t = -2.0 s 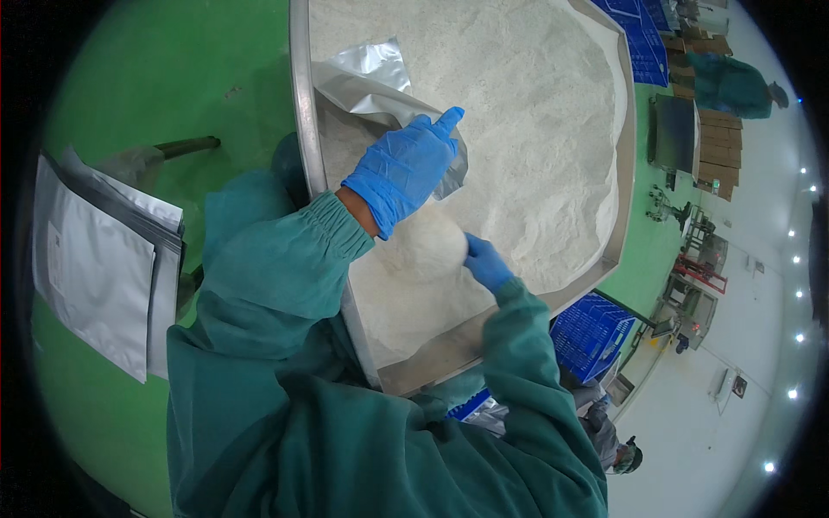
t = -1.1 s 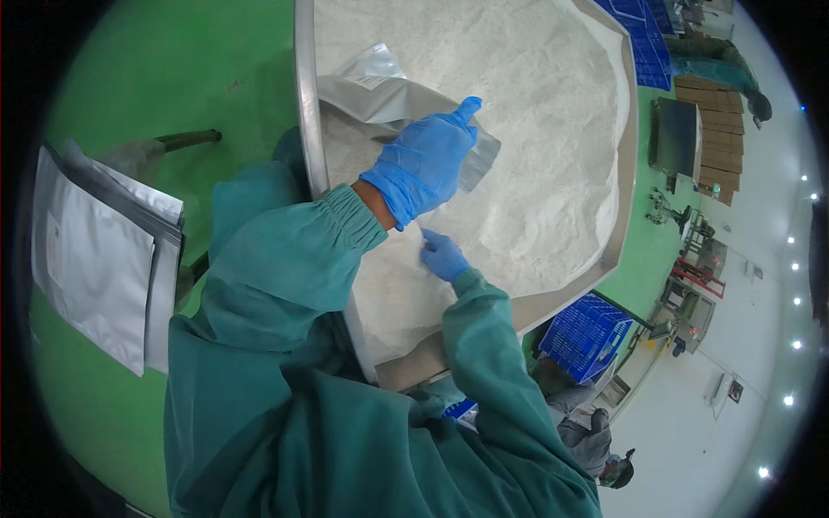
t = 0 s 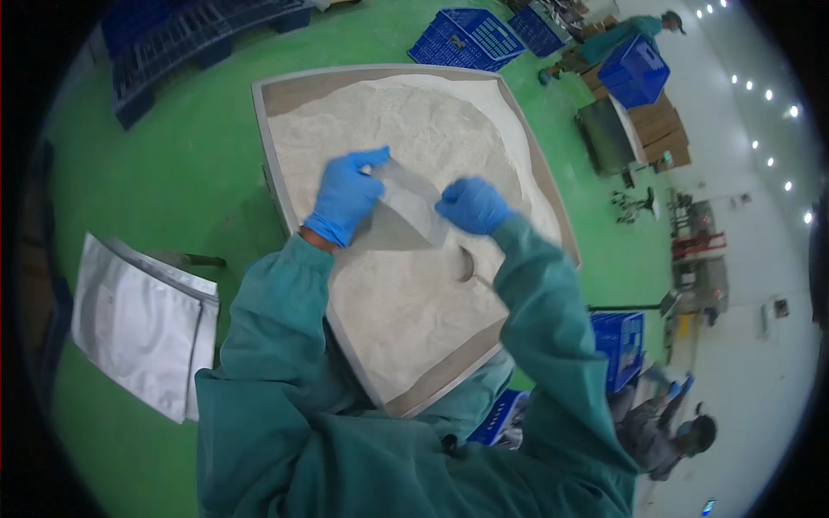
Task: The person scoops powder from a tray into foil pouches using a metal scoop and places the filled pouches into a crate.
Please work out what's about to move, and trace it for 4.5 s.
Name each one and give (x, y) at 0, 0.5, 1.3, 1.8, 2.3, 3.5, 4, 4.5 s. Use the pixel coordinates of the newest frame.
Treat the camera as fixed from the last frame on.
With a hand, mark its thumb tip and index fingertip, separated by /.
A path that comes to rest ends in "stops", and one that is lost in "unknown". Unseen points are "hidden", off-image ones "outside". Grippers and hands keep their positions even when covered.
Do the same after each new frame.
silver foil pouch: (399, 211) (525, 359) outside outside outside hidden hidden hidden
silver foil pouch: (136, 330) (136, 330) hidden hidden hidden (133, 319) (131, 320) (267, 219)
left hand: (373, 183)/(382, 156) (457, 381)/(485, 373) (577, 508)/(582, 499) outside (471, 372)/(469, 366) (178, 352)/(169, 345) (158, 343)/(158, 339) (306, 323)/(319, 304)
right hand: (446, 211)/(451, 207) (563, 336)/(567, 335) outside outside (564, 497)/(563, 498) (419, 349)/(424, 342) (418, 351)/(423, 344) (425, 341)/(431, 330)

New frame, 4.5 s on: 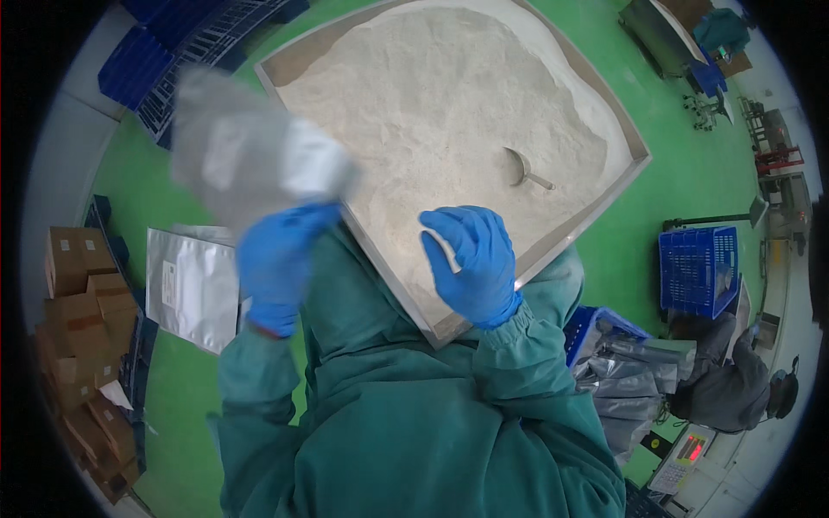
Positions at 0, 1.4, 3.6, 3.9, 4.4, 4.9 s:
metal scoop: (517, 168) (517, 168) (517, 168) (517, 168) (500, 167) (505, 88)
silver foil pouch: (253, 155) (305, 73) hidden hidden (348, 58) (318, 93)
left hand: (303, 235)/(311, 214) (299, 106)/(292, 80) (45, 304)/(44, 301) (60, 245)/(57, 228) (316, 115)/(329, 78) (358, 117)/(361, 106)
right hand: (431, 234)/(431, 217) (437, 130)/(436, 127) (228, 390)/(231, 400) (251, 346)/(257, 357) (507, 174)/(517, 170) (535, 87)/(522, 74)

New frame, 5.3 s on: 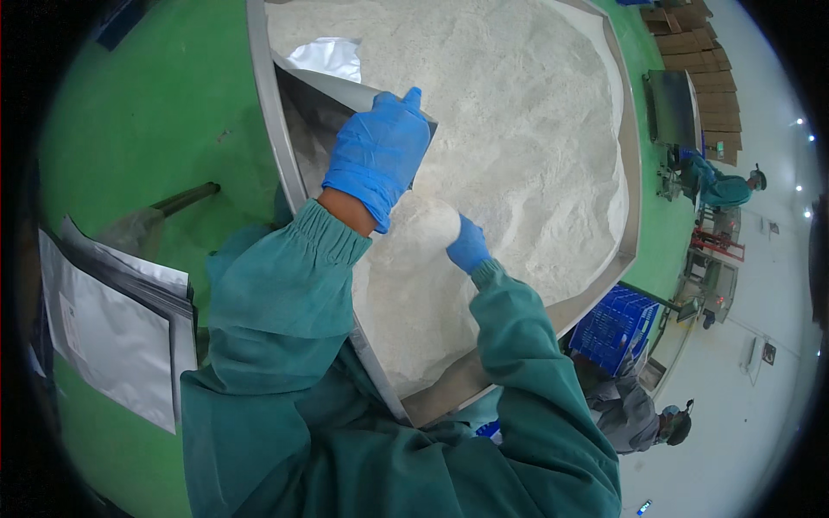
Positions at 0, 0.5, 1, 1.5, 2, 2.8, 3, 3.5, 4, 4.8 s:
metal scoop: (427, 227) (503, 168) (434, 244) (525, 182) (417, 261) (570, 207) (518, 223) stops
silver foil pouch: (339, 97) (368, 135) (359, 122) (373, 142) (374, 134) (385, 147) (468, 186) (549, 343) (594, 444) (556, 408)
left hand: (398, 132)/(408, 99) (428, 163)/(446, 123) (421, 148)/(444, 104) (442, 163)/(456, 119) (445, 153)/(454, 113) (442, 158)/(460, 109) (438, 154)/(465, 99) (450, 393)/(479, 378) (592, 469)/(604, 450) (572, 396)/(566, 385)
right hand: (444, 232)/(447, 210) (547, 210)/(553, 163) (462, 251)/(453, 231) (558, 228)/(573, 180) (444, 267)/(432, 251) (592, 250)/(607, 213) (532, 207)/(534, 189) (600, 346)/(600, 329) (631, 439)/(632, 424) (588, 409)/(584, 407)

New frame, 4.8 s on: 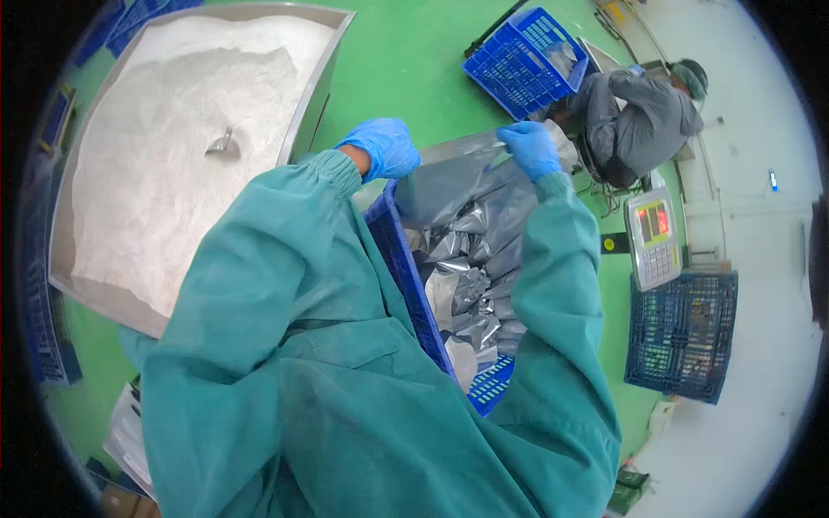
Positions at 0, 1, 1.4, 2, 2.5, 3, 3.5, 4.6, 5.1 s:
metal scoop: (223, 146) (223, 146) (223, 146) (223, 146) (223, 146) (223, 146) (223, 146) (185, 131) (201, 215)
silver foil pouch: (453, 179) (454, 178) (431, 187) (431, 187) (431, 187) (431, 187) (431, 187) hidden hidden
silver foil pouch: (127, 438) (127, 438) (127, 438) (141, 437) (150, 436) (143, 462) (129, 462) (49, 249) (54, 259)
left hand: (410, 153)/(395, 154) (402, 153)/(388, 151) (390, 179)/(365, 181) (139, 265)/(142, 274) (175, 447)/(173, 449) (170, 456)/(169, 456) (130, 490)/(132, 491) (76, 288)/(65, 276) (74, 280)/(67, 269)
right hand: (506, 134)/(509, 138) (515, 147)/(519, 154) (479, 157)/(489, 168) (216, 292)/(222, 285) (223, 302)/(230, 292) (229, 297)/(236, 287) (207, 303)/(209, 296) (201, 95)/(183, 98) (205, 196)/(204, 190)

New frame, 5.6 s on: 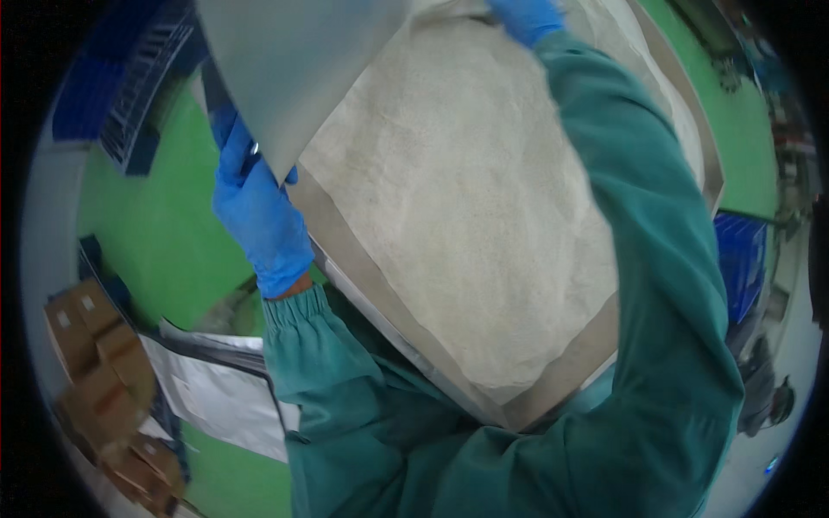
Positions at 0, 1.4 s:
metal scoop: (451, 10) (498, 199)
silver foil pouch: (295, 71) (445, 163)
left hand: (260, 162)/(243, 130) (369, 204)/(397, 150)
right hand: (479, 19)/(474, 8) (583, 194)/(537, 161)

